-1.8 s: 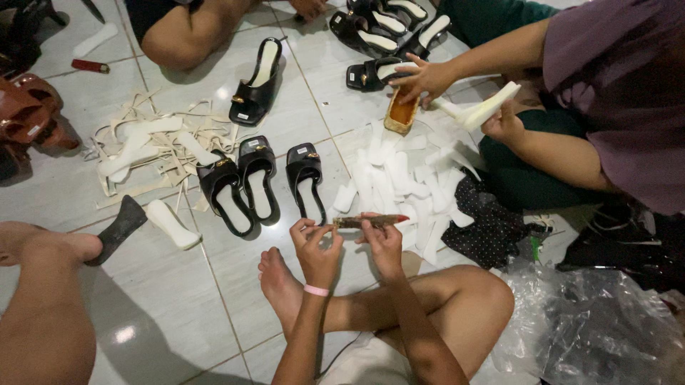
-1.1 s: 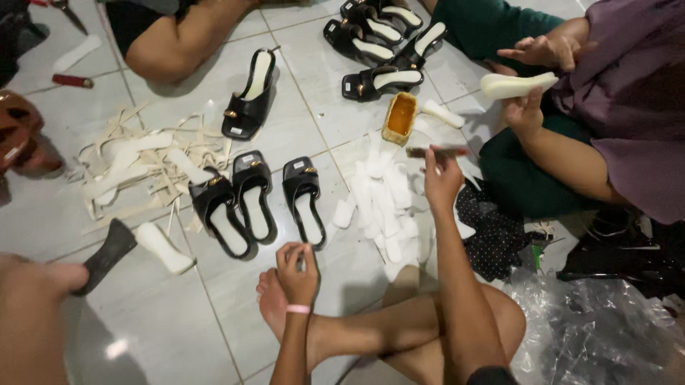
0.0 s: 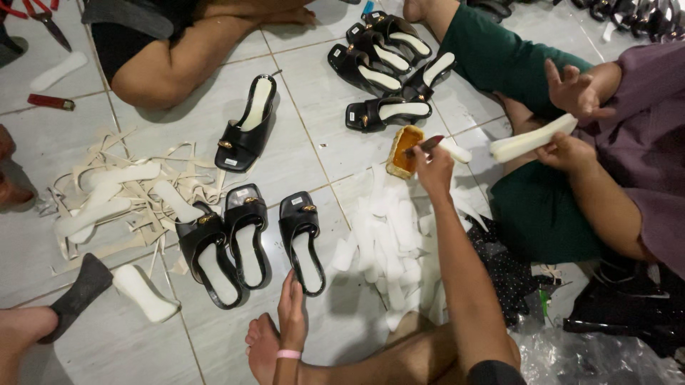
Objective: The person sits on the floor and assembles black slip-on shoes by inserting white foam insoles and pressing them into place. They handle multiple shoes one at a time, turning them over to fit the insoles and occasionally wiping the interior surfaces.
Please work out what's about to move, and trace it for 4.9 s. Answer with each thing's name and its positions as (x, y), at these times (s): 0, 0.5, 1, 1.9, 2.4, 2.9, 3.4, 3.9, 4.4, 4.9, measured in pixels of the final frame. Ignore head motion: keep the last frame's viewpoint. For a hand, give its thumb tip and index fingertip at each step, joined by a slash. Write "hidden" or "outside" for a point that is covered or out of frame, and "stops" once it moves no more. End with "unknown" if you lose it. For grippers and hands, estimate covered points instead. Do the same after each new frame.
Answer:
glue brush with red-tipped handle: (425, 147) (454, 150) (531, 151) (320, 253) (326, 267) (321, 255) (331, 244) (335, 248) (376, 241) (429, 152)
black sandal with white insole: (303, 242) (305, 259) (307, 260) stops
left hand: (296, 283)/(295, 268) (312, 284)/(295, 266) (300, 272)/(309, 276) (289, 278)/(310, 261) (299, 276)/(307, 261) (296, 274)/(304, 263) (295, 275)/(307, 262) (295, 275)/(316, 262) (292, 276)/(305, 262) (295, 285)/(306, 267)
right hand: (413, 144)/(418, 141) (445, 145)/(449, 139) (533, 147)/(525, 139) (323, 254)/(315, 246) (336, 269)/(322, 262) (328, 260)/(316, 252) (325, 255)/(327, 248) (332, 256)/(331, 249) (369, 244)/(359, 239) (416, 146)/(423, 142)

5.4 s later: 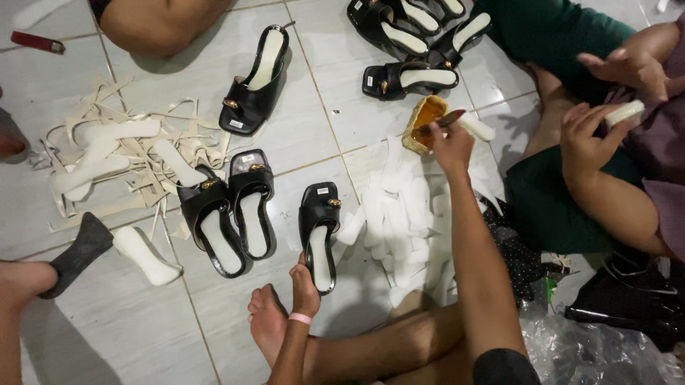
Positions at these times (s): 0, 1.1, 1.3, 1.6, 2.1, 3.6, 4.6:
glue brush with red-tipped handle: (442, 122) (555, 101) (495, 137) (351, 243) (332, 232) (349, 235) (346, 242)
left hand: (300, 259)/(317, 245) (300, 253)/(317, 241) (300, 249)/(306, 235) (300, 251)/(322, 236) (300, 249)/(317, 231) (303, 250)/(323, 233) (303, 249)/(325, 234)
right hand: (431, 117)/(436, 114) (548, 97)/(549, 87) (492, 133)/(484, 135) (348, 250)/(345, 243) (338, 235)/(327, 223) (350, 241)/(343, 231) (349, 249)/(340, 236)

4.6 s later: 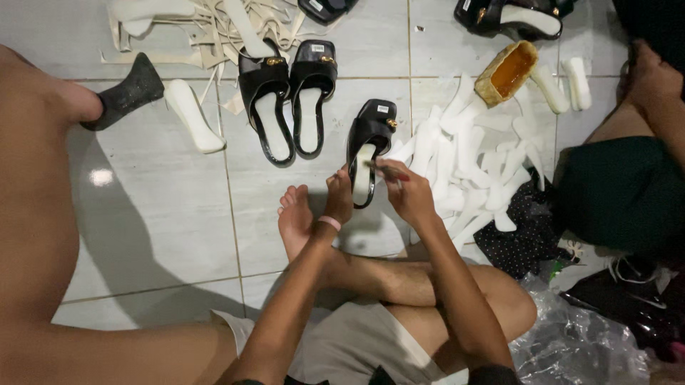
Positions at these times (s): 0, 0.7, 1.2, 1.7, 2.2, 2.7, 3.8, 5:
glue brush with red-tipped handle: (386, 170) (391, 156) (383, 179) (376, 161) (380, 182) (384, 191) (381, 201) (378, 156)
right hand: (387, 177)/(383, 162) (389, 160)/(384, 146) (381, 186)/(376, 177) (379, 164)/(370, 153) (378, 185)/(374, 176) (384, 192)/(377, 182) (382, 208)/(372, 196) (380, 161)/(374, 148)

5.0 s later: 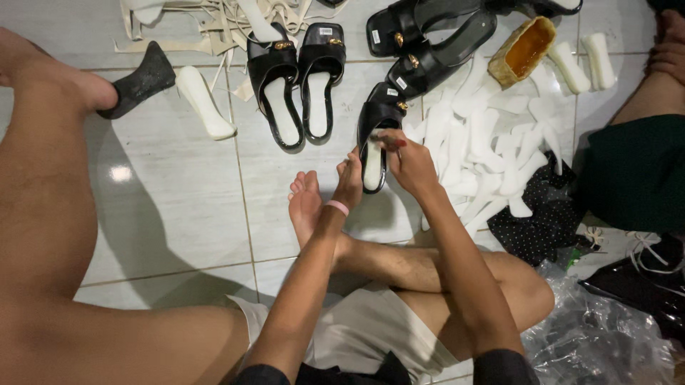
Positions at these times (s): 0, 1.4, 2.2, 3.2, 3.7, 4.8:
glue brush with red-tipped handle: (389, 141) (393, 136) (485, 154) (537, 147) (535, 106) (572, 64)
black sandal with white insole: (320, 81) (320, 81) (320, 81) (316, 79) (326, 113) (317, 136)
left hand: (352, 149)/(366, 133) (353, 147)/(368, 136) (336, 133)/(353, 123) (331, 119)/(291, 88) (332, 148)/(300, 124) (321, 175)/(289, 155)
right hand: (391, 146)/(384, 133) (393, 144)/(389, 136) (473, 152)/(474, 143) (526, 142)/(533, 136) (527, 101)/(535, 96) (561, 57)/(566, 55)

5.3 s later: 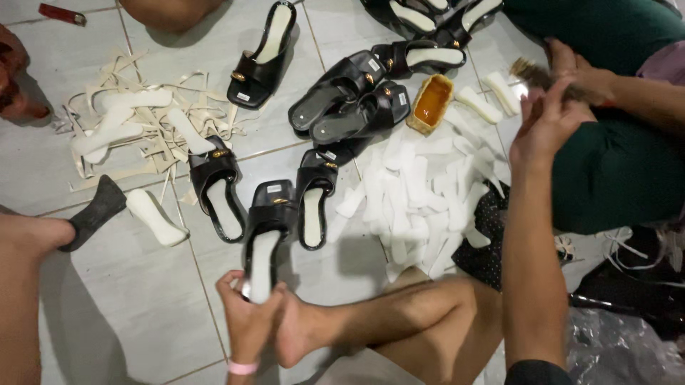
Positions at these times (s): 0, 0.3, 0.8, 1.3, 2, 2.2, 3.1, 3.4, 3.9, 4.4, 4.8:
glue brush with red-tipped handle: (557, 83) (547, 85) (407, 246) (361, 238) (379, 236) (365, 229) (363, 233) (376, 247) (373, 231) (376, 228) (372, 268)
black sandal with white insole: (267, 241) (352, 246) (354, 236) (356, 231) stops
left hand: (283, 285)/(246, 272) (361, 293)/(325, 267) (365, 293)/(333, 255) (356, 285)/(338, 254) (341, 281)/(341, 253) (340, 282)/(341, 253) (341, 277)/(345, 255) stops
right hand: (567, 80)/(556, 80) (546, 79)/(531, 73) (396, 247)/(393, 239) (360, 243)/(357, 235) (379, 243)/(373, 233) (371, 234)/(361, 220) (372, 243)/(360, 226) (377, 249)/(367, 238) (376, 239)/(367, 227) (375, 231)/(367, 222) (372, 271)/(362, 265)

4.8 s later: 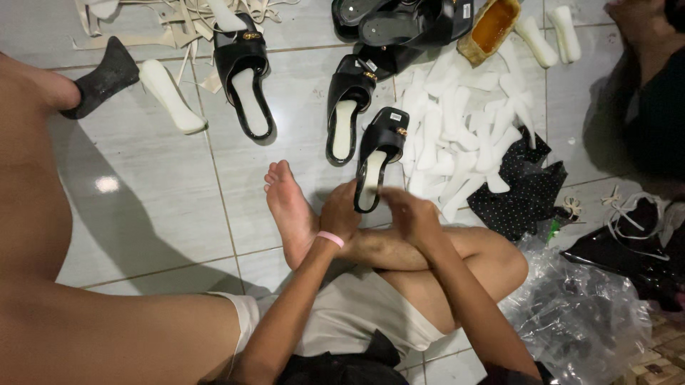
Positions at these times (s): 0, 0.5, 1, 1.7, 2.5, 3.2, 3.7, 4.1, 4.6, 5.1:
glue brush with red-tipped handle: (390, 195) (386, 158) (394, 199) (381, 194) (385, 176) (385, 210) (386, 207) (383, 195) (408, 163) (388, 162)
right hand: (388, 198)/(380, 191) (391, 164)/(383, 149) (391, 199)/(384, 190) (384, 205)/(378, 191) (393, 179)/(380, 169) (390, 215)/(379, 202) (387, 212)/(382, 202) (384, 203)/(379, 195) (402, 166)/(401, 156) (394, 169)/(385, 155)

